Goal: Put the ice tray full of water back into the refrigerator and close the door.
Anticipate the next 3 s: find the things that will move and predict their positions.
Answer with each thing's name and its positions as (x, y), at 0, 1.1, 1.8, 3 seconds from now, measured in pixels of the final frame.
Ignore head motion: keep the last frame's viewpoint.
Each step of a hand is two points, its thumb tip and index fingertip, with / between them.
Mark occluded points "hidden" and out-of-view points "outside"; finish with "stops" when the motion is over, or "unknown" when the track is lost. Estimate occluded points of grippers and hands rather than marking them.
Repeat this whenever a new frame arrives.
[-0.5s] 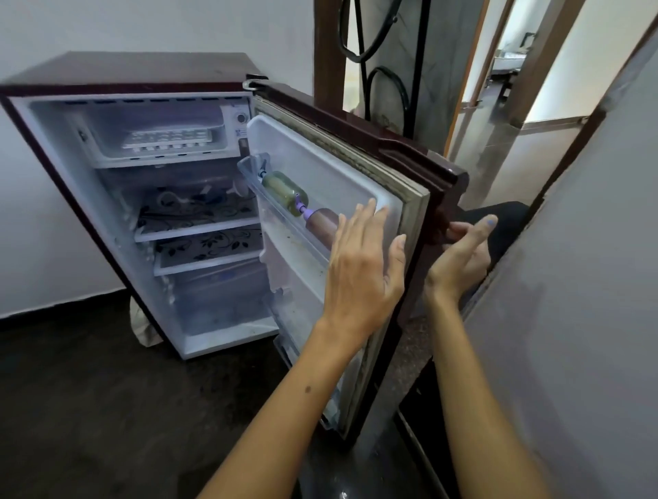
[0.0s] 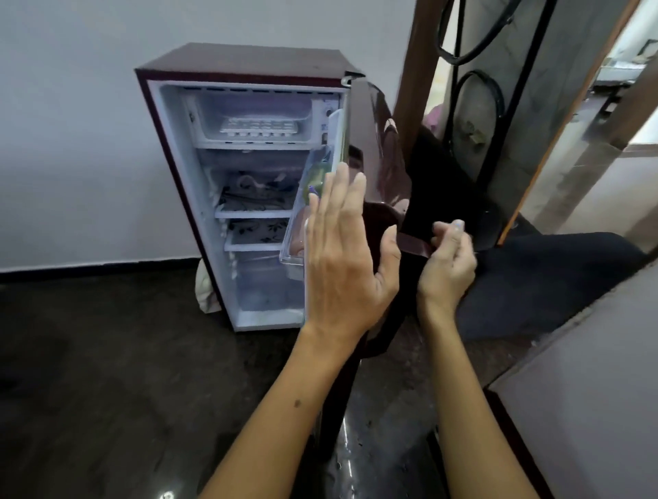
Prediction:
maroon refrigerator door: (360, 242) (207, 182) (219, 164) (227, 167)
left hand: (385, 222)/(354, 177) (134, 130)/(124, 102) (140, 105)/(131, 84) (149, 99)/(140, 79)
right hand: (460, 225)/(432, 225) (144, 179)/(172, 193) (134, 153)/(173, 166) (149, 153)/(178, 153)

